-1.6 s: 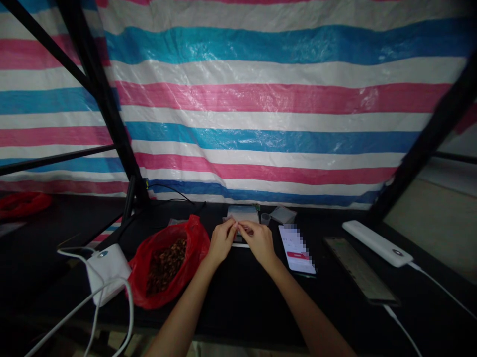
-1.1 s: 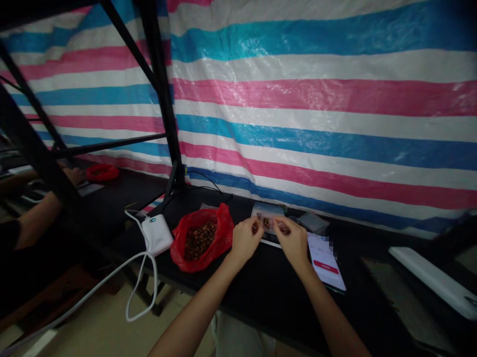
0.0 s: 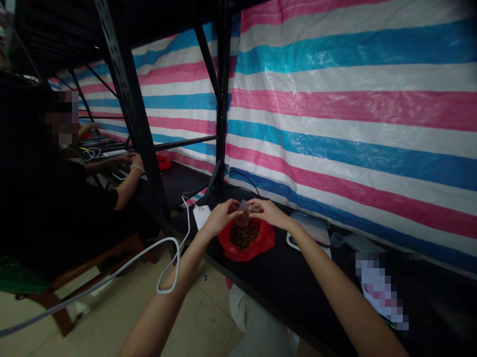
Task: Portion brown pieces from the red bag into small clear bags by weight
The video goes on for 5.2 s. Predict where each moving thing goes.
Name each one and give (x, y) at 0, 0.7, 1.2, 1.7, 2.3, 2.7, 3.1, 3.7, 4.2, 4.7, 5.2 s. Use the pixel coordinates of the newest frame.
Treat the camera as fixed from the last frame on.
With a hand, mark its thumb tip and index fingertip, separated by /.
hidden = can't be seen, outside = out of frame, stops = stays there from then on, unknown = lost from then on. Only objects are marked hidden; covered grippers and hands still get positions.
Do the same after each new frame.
small clear zip bag: (245, 211) (248, 214) (253, 214) (255, 212) (270, 224) (301, 246) (320, 249) (328, 230) (323, 224) (318, 225) (322, 223)
right hand: (251, 215)/(245, 205) (256, 211)/(251, 207) (261, 207)/(256, 206) (266, 204)/(261, 202) (279, 213)/(275, 210) (300, 226)/(294, 225) (323, 225)/(319, 217) (330, 235)/(327, 234) stops

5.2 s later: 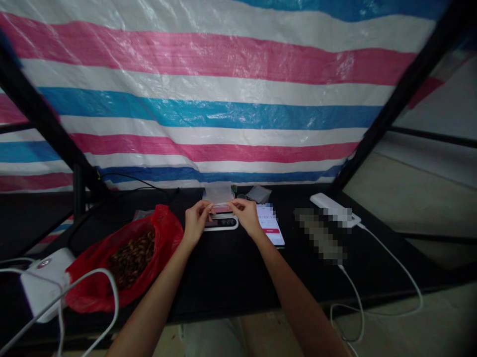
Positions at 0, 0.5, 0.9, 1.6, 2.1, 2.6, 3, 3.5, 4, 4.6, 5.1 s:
small clear zip bag: (220, 195) (219, 194) (220, 193) (215, 194) (245, 181) (248, 185) (256, 194) (264, 182) (260, 193) (252, 196) (259, 195)
small clear zip bag: (142, 214) (142, 214) (142, 214) (142, 214) (142, 214) (142, 214) (142, 214) (142, 214) (142, 214) (137, 217) (157, 192)
left hand: (213, 205)/(213, 208) (216, 208)/(215, 209) (219, 210)/(219, 211) (219, 210)/(218, 219) (246, 244)/(246, 229) (275, 272)/(275, 252) (229, 267)/(241, 278) (155, 260)/(170, 266) (46, 238)/(77, 236) (135, 222)/(131, 222) (152, 188)/(151, 191)
right hand: (228, 204)/(226, 205) (223, 209)/(223, 209) (223, 209)/(222, 209) (223, 207)/(221, 209) (245, 192)/(242, 194) (251, 194)/(253, 192) (259, 188)/(264, 187) (274, 173)/(271, 173) (261, 179)/(261, 179) (247, 178)/(249, 180) (208, 195)/(204, 193)

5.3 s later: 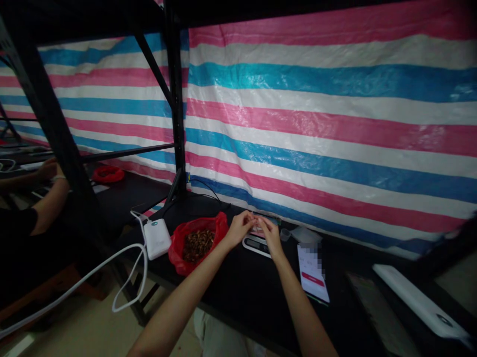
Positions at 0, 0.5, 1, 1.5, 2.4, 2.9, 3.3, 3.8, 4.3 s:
small clear zip bag: (256, 223) (256, 235) stops
left hand: (257, 220)/(253, 222) (257, 229)/(258, 230) (257, 229)/(257, 233) (254, 227)/(253, 231) (256, 229)/(255, 234) (256, 231)/(253, 237) (253, 230)/(250, 237) (252, 232)/(250, 239) (252, 228)/(250, 235)
right hand: (260, 220)/(255, 217) (256, 228)/(257, 228) (258, 227)/(256, 230) (258, 227)/(253, 223) (259, 228)/(255, 229) (259, 227)/(254, 229) (258, 228)/(255, 226) (263, 228)/(258, 224) (258, 230)/(255, 227)

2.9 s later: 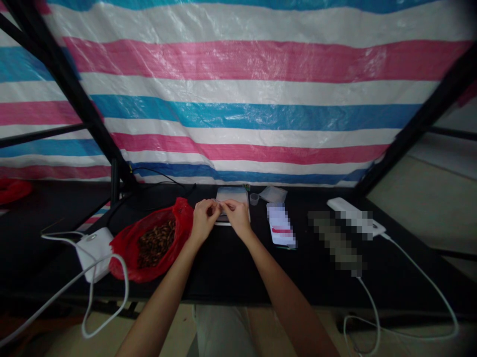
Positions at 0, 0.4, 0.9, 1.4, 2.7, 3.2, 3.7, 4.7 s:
small clear zip bag: (221, 210) (218, 209) (221, 207) (219, 211) (192, 213) (122, 203) (135, 216) (140, 225)
left hand: (219, 207)/(218, 214) (216, 207)/(214, 215) (216, 209)/(215, 217) (214, 205)/(215, 212) (184, 210)/(187, 216) (110, 200)/(126, 206) (112, 229)/(121, 204) (122, 218)/(130, 217)
right hand: (222, 202)/(218, 206) (221, 203)/(218, 202) (226, 202)/(221, 199) (220, 206)/(217, 203) (193, 208)/(196, 212) (160, 199)/(151, 209) (146, 206)/(148, 203) (153, 208)/(154, 209)

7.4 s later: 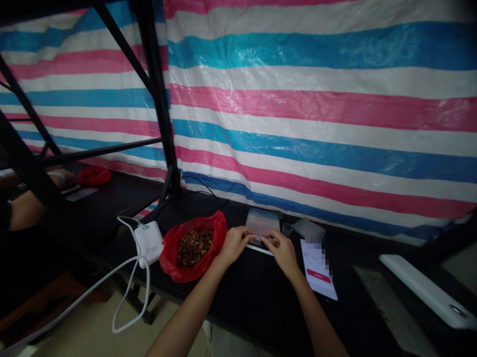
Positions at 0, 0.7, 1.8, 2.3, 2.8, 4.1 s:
small clear zip bag: (259, 227) (261, 235) (315, 210) (324, 221) (310, 226) (307, 229)
left hand: (255, 235)/(253, 238) (254, 241)/(255, 243) (245, 227)/(246, 226) stops
right hand: (263, 237)/(264, 239) (261, 240)/(261, 241) (324, 215)/(325, 216) (326, 213)/(320, 215) (305, 214)/(304, 215) (282, 232)/(283, 231)

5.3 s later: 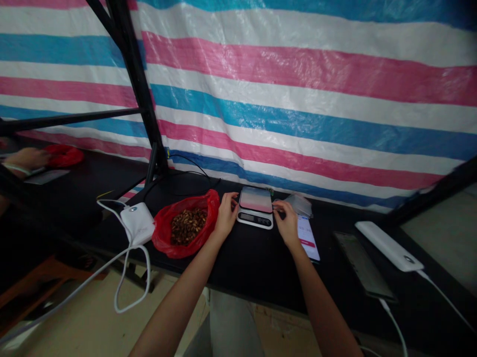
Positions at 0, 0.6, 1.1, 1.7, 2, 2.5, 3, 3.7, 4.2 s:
small clear plastic cup: (278, 204) (278, 204) (278, 204) (278, 204) (278, 204) (278, 204) (278, 204) (276, 204) (274, 195)
right hand: (277, 211)/(273, 205) (282, 222)/(271, 217) (281, 228)/(266, 220) (282, 226)/(268, 220) (285, 227)/(271, 218) (282, 227)/(270, 219) (273, 225)/(266, 223) (277, 207)/(276, 196) (272, 198)/(274, 189)

